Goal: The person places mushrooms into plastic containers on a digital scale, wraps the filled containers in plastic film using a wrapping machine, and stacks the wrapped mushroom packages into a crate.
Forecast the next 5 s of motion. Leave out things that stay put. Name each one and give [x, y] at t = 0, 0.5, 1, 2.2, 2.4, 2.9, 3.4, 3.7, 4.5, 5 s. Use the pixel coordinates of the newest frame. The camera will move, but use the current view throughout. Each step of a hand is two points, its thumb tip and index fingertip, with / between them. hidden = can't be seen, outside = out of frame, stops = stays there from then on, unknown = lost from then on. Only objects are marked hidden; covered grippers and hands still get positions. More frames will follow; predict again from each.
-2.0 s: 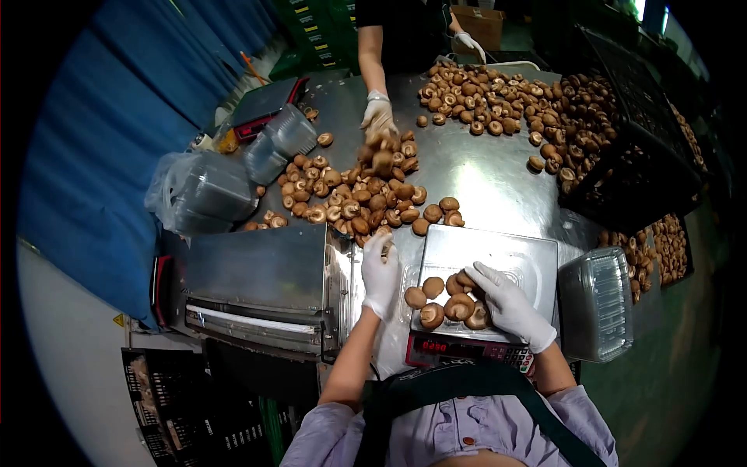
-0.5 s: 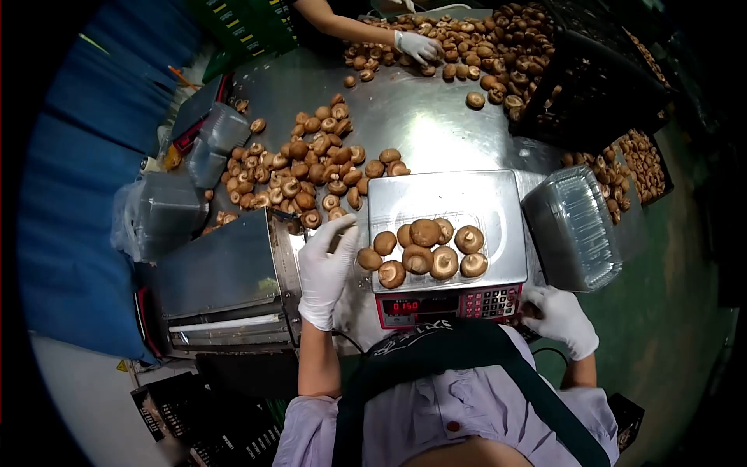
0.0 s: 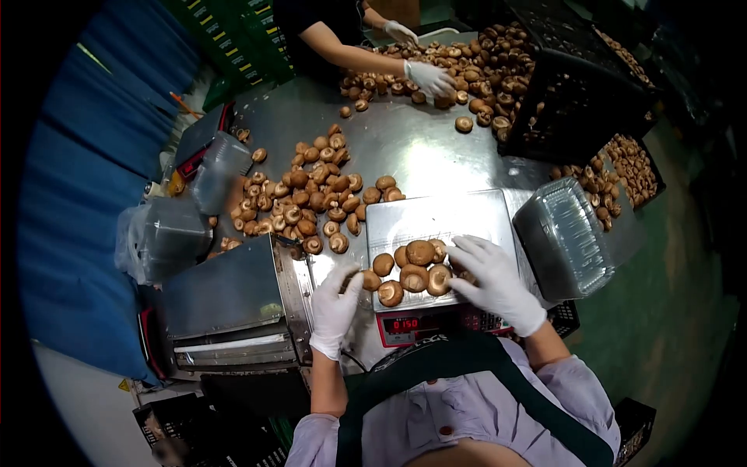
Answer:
left hand: [360, 277]/[355, 267] [419, 291]/[413, 264] [420, 304]/[412, 294] [415, 272]/[398, 249] [416, 278]/[402, 252] [338, 245]/[329, 234] [360, 235]/[345, 215] [347, 227]/[331, 207] [354, 280]/[340, 253] [390, 287]/[371, 264]
right hand: [454, 282]/[451, 252] [460, 248]/[460, 222] [462, 249]/[464, 228] [446, 259]/[452, 228] [439, 281]/[435, 246] [539, 333]/[529, 317] [510, 296]/[507, 279] [505, 284]/[500, 266] [486, 276]/[482, 258] [467, 266]/[464, 252]

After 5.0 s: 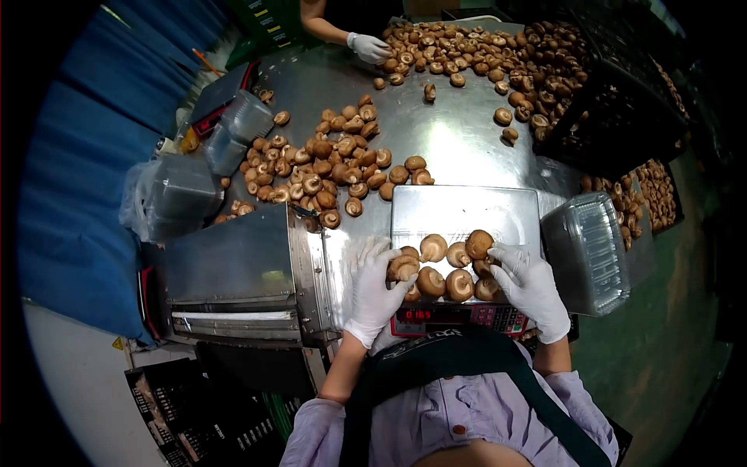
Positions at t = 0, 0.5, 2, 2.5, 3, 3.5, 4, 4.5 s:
clear plastic tray of mushrooms: [441, 267] [439, 269] [418, 269] [248, 276] [218, 264] [219, 268] [210, 273] [208, 273]
left hand: [412, 276]/[395, 250] [384, 253]/[376, 227] [340, 273]/[338, 242] [199, 289]/[194, 268] [184, 269]/[182, 251] [210, 295]/[204, 265] [191, 295]/[189, 266] [187, 321]/[190, 316]
right hand: [496, 268]/[496, 253] [497, 268]/[497, 253] [485, 266]/[486, 269] [283, 277]/[292, 282] [227, 290]/[234, 271] [224, 290]/[233, 282] [216, 289]/[221, 286] [256, 333]/[250, 323]

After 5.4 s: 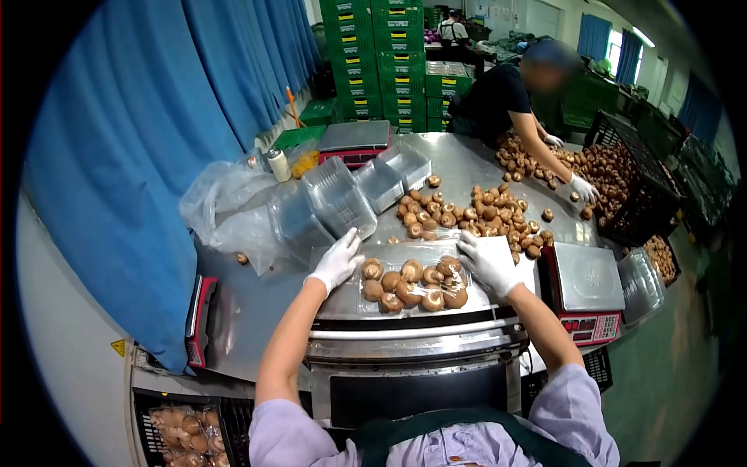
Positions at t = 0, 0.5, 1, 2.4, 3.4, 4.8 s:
clear plastic tray of mushrooms: [413, 285] [415, 284] [423, 356] [461, 432] [471, 419] hidden
sheet of clear plastic film: [409, 259] [413, 278] [423, 350] [458, 419] [467, 412] hidden
left hand: [359, 258]/[358, 239] [343, 265]/[346, 271] [355, 353]/[357, 354] [443, 436]/[447, 430] [432, 429]/[433, 433] [320, 405]/[313, 394]
right hand: [466, 256]/[461, 242] [476, 263]/[477, 268] [493, 341]/[490, 341] [513, 369]/[495, 378] [460, 398]/[453, 391] [463, 399]/[454, 392]

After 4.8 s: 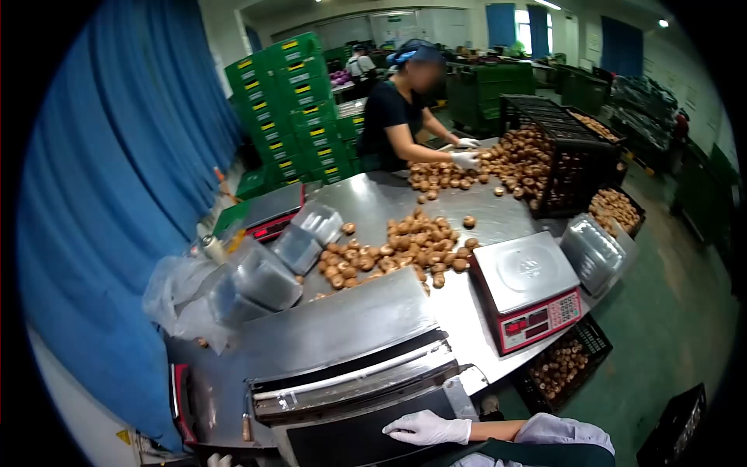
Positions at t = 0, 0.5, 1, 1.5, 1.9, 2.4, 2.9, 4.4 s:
clear plastic tray: [593, 253] [593, 253] [589, 247] [588, 222] [528, 282] stops
handful of brown mushrooms: hidden hidden hidden hidden hidden [462, 250] [453, 243] [482, 227]
left hand: [258, 452]/[250, 443] [497, 379]/[493, 371] [517, 339]/[512, 334] [465, 322]/[459, 318] [439, 316]/[435, 322] [422, 278]/[432, 275] [421, 253]/[438, 244] [475, 220]/[458, 219]
right hand: [402, 431]/[394, 425] [590, 258]/[593, 247] [594, 255]/[595, 255] [604, 231]/[604, 231] [548, 283]/[543, 278] [497, 209]/[495, 225] [457, 221]/[447, 230] [494, 233]/[480, 214]

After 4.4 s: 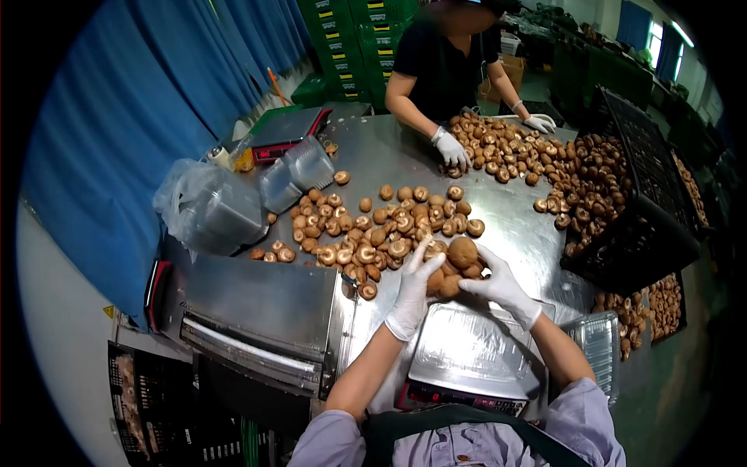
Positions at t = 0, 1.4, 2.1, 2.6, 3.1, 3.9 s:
handful of brown mushrooms: [452, 267] [473, 344] [480, 349] stops
left hand: [440, 256]/[431, 237] [454, 350]/[448, 315] [392, 301]/[385, 279] [380, 289]/[384, 280] [391, 280]/[388, 270] [414, 300]/[417, 282]
right hand: [461, 285]/[465, 245] [484, 353]/[490, 328] [539, 339]/[540, 334] [543, 340]/[543, 334] [540, 342]/[541, 335] [548, 345]/[548, 339]

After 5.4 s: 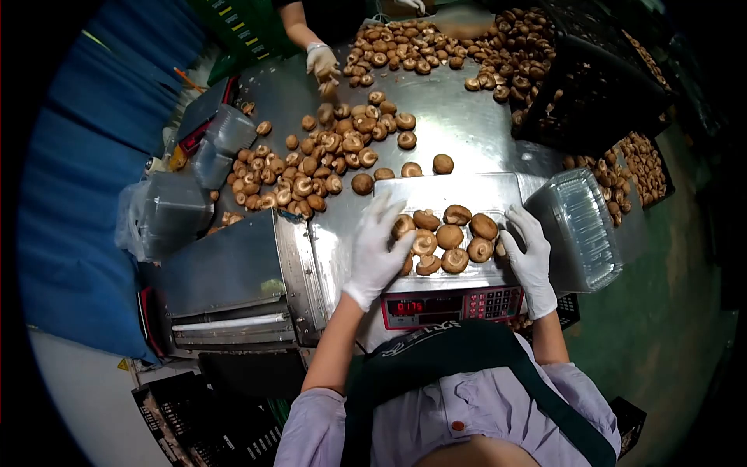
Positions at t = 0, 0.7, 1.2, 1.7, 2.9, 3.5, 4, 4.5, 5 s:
clear plastic tray: [446, 241] [443, 243] [447, 243] [447, 244] [233, 263] [207, 285] stops
handful of brown mushrooms: [447, 241] [442, 243] [444, 242] [444, 244] [233, 263] [207, 284] stops
sheet of clear plastic film: hidden hidden hidden hidden [230, 326] [230, 326] [228, 327] [169, 256] [219, 268]
left hand: [412, 235]/[403, 203] [423, 222]/[424, 208] [413, 210]/[415, 201] [322, 245]/[328, 238] [197, 266]/[202, 263] [178, 321]/[182, 315] [183, 343]/[186, 342] [132, 270]/[130, 257] [178, 274]/[191, 274]
right hand: [503, 235]/[508, 217] [472, 241]/[481, 219] [490, 235]/[493, 212] [552, 234]/[546, 227] [277, 257]/[288, 262] [250, 304]/[252, 293] [274, 343]/[270, 337] [187, 242]/[185, 228] [233, 258]/[250, 266]

